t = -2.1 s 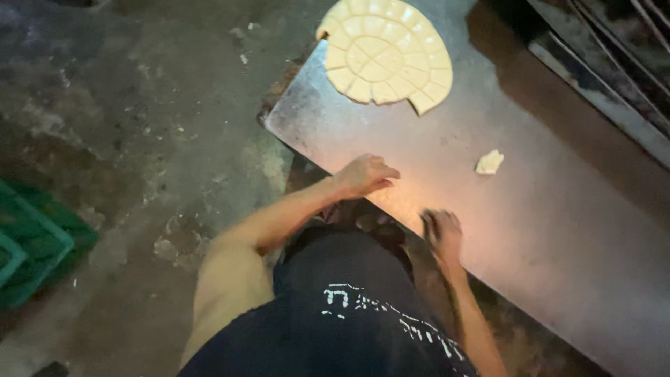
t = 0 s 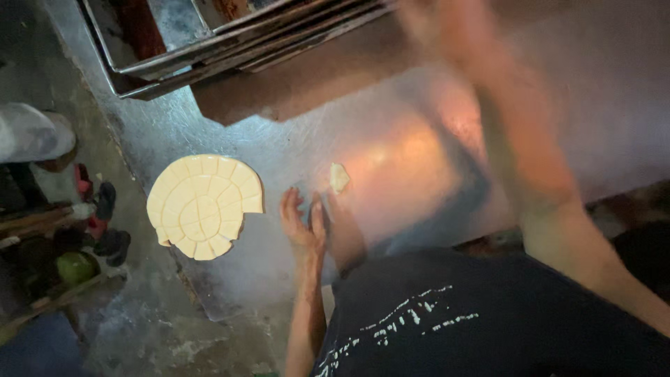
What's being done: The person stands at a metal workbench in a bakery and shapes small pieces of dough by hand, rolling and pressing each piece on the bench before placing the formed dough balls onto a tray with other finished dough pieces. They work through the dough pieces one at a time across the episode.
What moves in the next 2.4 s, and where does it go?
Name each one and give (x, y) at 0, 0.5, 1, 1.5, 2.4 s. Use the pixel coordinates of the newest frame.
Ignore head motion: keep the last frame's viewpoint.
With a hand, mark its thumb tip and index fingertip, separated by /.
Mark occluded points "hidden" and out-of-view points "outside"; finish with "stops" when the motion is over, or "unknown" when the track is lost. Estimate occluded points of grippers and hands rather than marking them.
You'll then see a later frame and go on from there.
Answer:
left hand: (317, 202)/(293, 186) (356, 194)/(341, 189) (346, 157)/(332, 150) (335, 115)/(337, 107) (364, 173)/(358, 169)

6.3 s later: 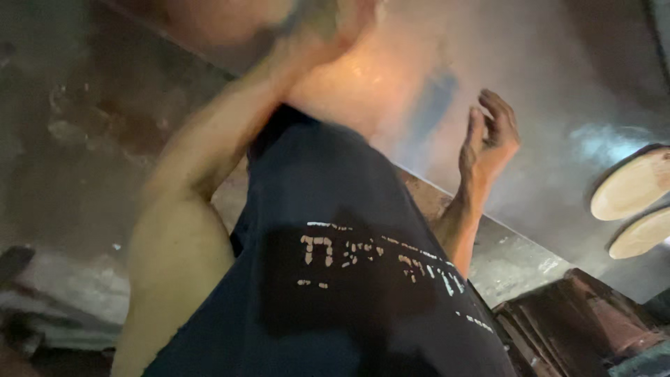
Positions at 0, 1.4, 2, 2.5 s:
left hand: (365, 22)/(360, 8) (369, 41)/(377, 8) (361, 27)/(361, 21) (383, 17)/(382, 7)
right hand: (476, 106)/(483, 95) (407, 134)/(414, 122) (431, 59)/(432, 56) (451, 37)/(452, 33)

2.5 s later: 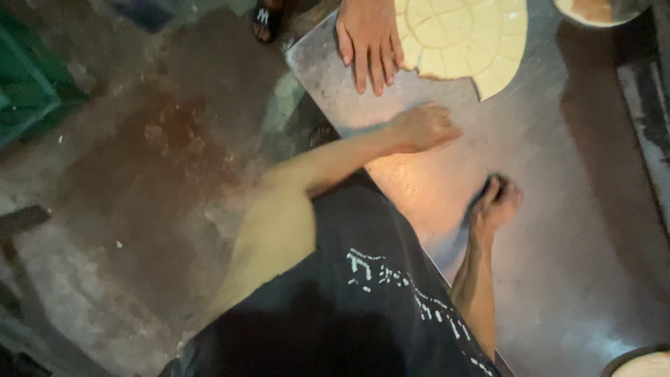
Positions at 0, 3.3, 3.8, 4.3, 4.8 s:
small dough piece: hidden hidden hidden outside (417, 157)
right hand: (490, 182)/(492, 179) (512, 220)/(532, 224) (489, 226)/(509, 225) (445, 161)/(465, 161) (384, 113)/(381, 103)

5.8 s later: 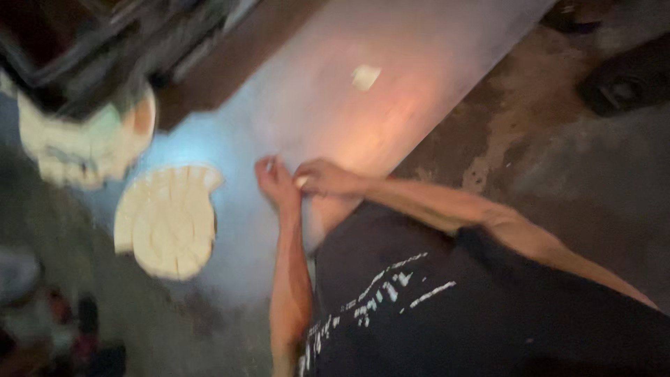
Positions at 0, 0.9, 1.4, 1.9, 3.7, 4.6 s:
small dough piece: (365, 76) (365, 76) (365, 76) hidden (311, 111) (362, 178)
left hand: (278, 158)/(273, 156) (328, 188)/(324, 180) (340, 169)/(335, 162) (313, 200)/(307, 193) (323, 137)/(312, 132) (307, 121)/(299, 123)
right hand: (304, 191)/(298, 187) (363, 129)/(361, 129) (367, 114)/(361, 115) unknown

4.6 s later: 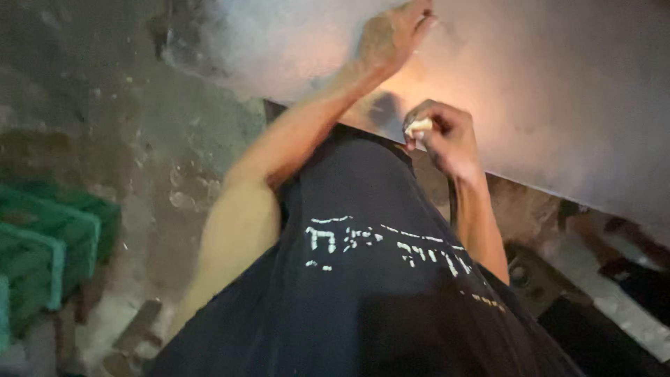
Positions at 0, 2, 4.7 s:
left hand: (436, 25)/(430, 16) (345, 108)/(358, 96) unknown

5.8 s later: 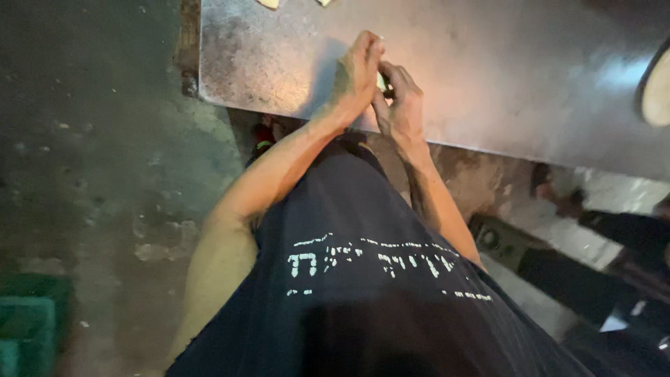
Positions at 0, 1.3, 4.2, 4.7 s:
small dough piece: hidden hidden (351, 62) (398, 59)
left hand: (379, 43)/(378, 45) (327, 96)/(334, 82) (346, 64)/(342, 53) (388, 19)/(394, 32)
right hand: (375, 88)/(379, 65) (357, 89)/(359, 82) unknown

